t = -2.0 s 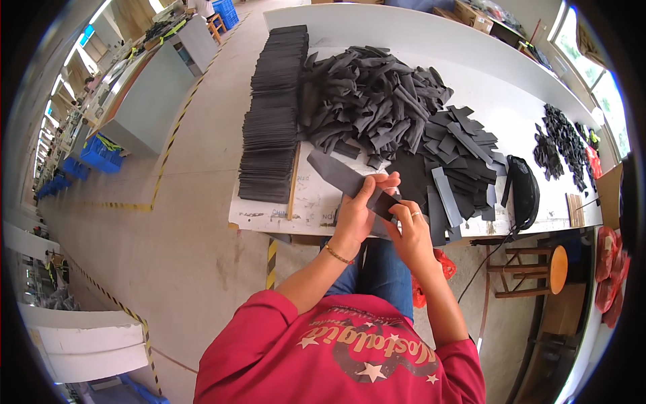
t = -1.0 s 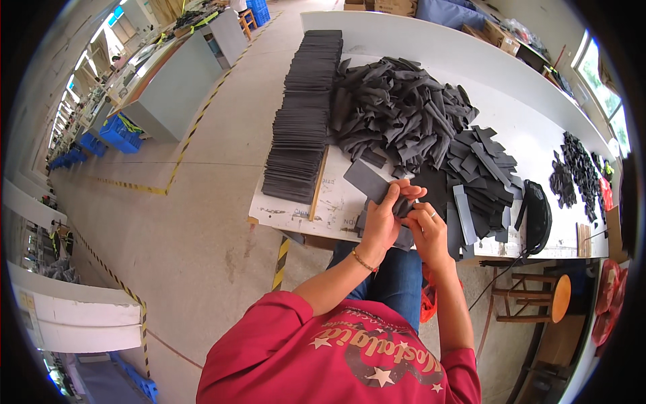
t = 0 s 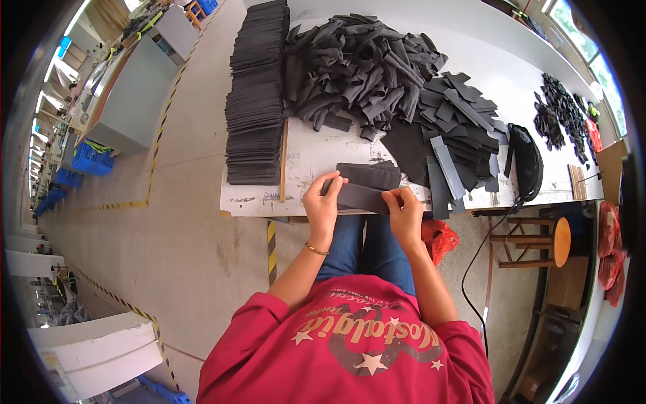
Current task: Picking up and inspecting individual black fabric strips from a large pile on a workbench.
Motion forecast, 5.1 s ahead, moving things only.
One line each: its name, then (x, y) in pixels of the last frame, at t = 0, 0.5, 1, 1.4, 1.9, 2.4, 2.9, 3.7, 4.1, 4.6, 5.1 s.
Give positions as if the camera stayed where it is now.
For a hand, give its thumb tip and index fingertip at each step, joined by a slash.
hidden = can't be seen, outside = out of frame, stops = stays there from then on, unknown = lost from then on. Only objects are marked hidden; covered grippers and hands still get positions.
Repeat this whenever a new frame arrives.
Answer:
dark grey fabric sleeve: hidden hidden (371, 104) (345, 137) (351, 150) (338, 152) (341, 160) (342, 163) (340, 162) (341, 164) (358, 183)
flat black insert strip: hidden (434, 186) (437, 189) (399, 175) (386, 174) (380, 182) (380, 183) hidden hidden hidden hidden
left hand: (338, 175)/(339, 172) (386, 110)/(382, 106) (365, 100)/(363, 104) (346, 130)/(350, 135) (353, 139)/(360, 141) (368, 152)/(375, 142) (361, 156)/(381, 155) (352, 152)/(370, 147) (351, 152)/(368, 146) (332, 145)/(350, 136) (322, 154)/(331, 148)
right hand: (387, 192)/(392, 195) (435, 168)/(445, 166) (442, 165)/(445, 159) (397, 189)/(407, 168) (396, 189)/(396, 175) (379, 191)/(387, 164) (381, 202)/(388, 189) (379, 192)/(385, 188) (377, 189)/(381, 186) (393, 177)/(393, 182) (391, 184)/(395, 186)

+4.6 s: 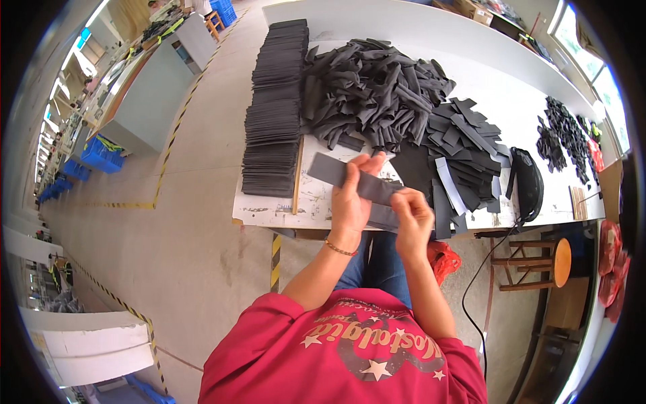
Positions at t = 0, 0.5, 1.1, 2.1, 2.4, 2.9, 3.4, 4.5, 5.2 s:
dark grey fabric sleeve: (354, 180) (369, 198) (378, 198) stops
dark grey fabric sleeve: hidden hidden hidden (366, 147) (350, 158) (349, 162) (359, 165) (356, 178) (351, 178)
flat black insert strip: hidden hidden (442, 209) (441, 202) (412, 187) (388, 187) (394, 183) (392, 200) hidden
left hand: (347, 162)/(363, 154) (336, 169)/(345, 165) (358, 189)/(356, 183) (365, 153)/(366, 149) (352, 161)/(355, 150) (351, 156)/(351, 156) (367, 162)/(367, 160) (355, 161)/(371, 158) (362, 171)/(379, 169)
right hand: (401, 194)/(400, 199) (399, 201)/(403, 202) (395, 212)/(405, 208) (441, 187)/(447, 178) (412, 200)/(417, 183) (400, 201)/(400, 188) (402, 195)/(401, 181) (392, 211)/(396, 206) (384, 203)/(385, 200)

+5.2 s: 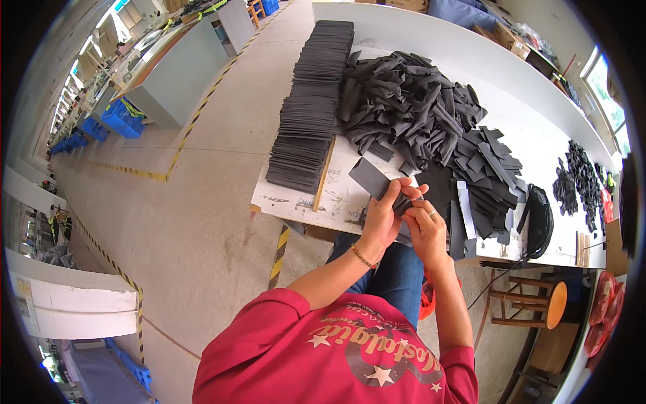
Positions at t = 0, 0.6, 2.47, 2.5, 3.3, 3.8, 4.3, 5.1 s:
dark grey fabric sleeve: (381, 186) (384, 186) (410, 221) (408, 224) (401, 228) (382, 218) (396, 208) (397, 206)
left hand: (393, 181)/(408, 183) (387, 173)/(407, 169) (399, 202)/(400, 205) (398, 202)/(398, 204) (394, 209)/(394, 216) (364, 210)/(367, 213) (379, 199)/(372, 190) (396, 215)/(394, 193)
right hand: (407, 216)/(409, 213) (426, 212)/(427, 212) (412, 208)/(412, 202) (412, 209)/(411, 204) (410, 206)/(407, 208) (402, 233)/(401, 231) (423, 210)/(427, 207) (392, 219)/(410, 199)

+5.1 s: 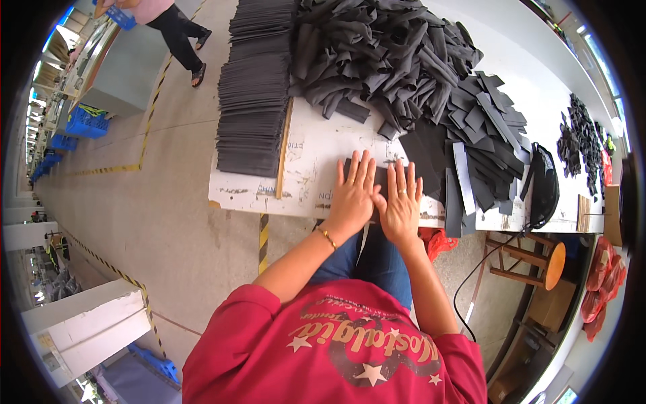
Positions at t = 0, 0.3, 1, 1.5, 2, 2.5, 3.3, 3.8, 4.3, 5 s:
dark grey fabric sleeve: hidden hidden hidden hidden (360, 55) (337, 93) (347, 132) (357, 145) (349, 152) (359, 160)
flat black insert strip: hidden hidden (453, 176) (445, 175) (455, 163) (412, 181) (404, 175) (409, 175) (404, 190) (400, 193)
left hand: (378, 188)/(372, 161) (376, 187)/(371, 160) (356, 55)/(357, 58) (357, 49)/(358, 55) (355, 62)/(359, 65) (358, 119)/(353, 104) (354, 127)/(367, 123) (361, 149)/(380, 126) (388, 157)/(407, 142) (389, 156)/(409, 150)
right hand: (373, 195)/(393, 167) (371, 195)/(391, 166) (447, 196)/(452, 186) (445, 185)/(453, 177) (448, 175)/(455, 175) (405, 197)/(422, 178) (414, 194)/(419, 174) (421, 193)/(426, 174) (397, 205)/(415, 186) (402, 209)/(410, 200)

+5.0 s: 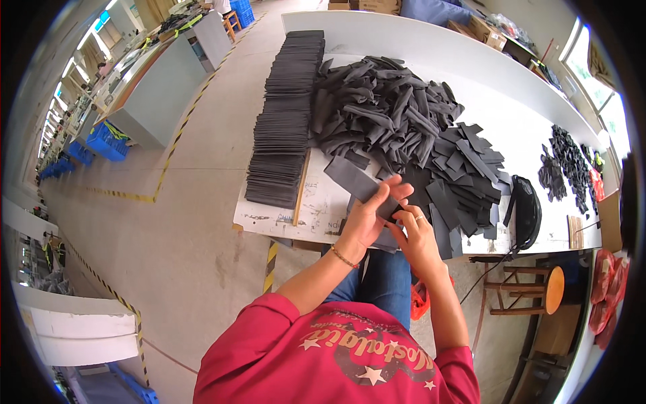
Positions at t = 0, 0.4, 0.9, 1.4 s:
left hand: (382, 181)/(396, 178) (373, 176)/(389, 173) (371, 177)/(385, 172) (363, 172)/(380, 164)
right hand: (393, 224)/(399, 215) (392, 214)/(396, 210) (391, 211)/(393, 208) (392, 203)/(392, 204)

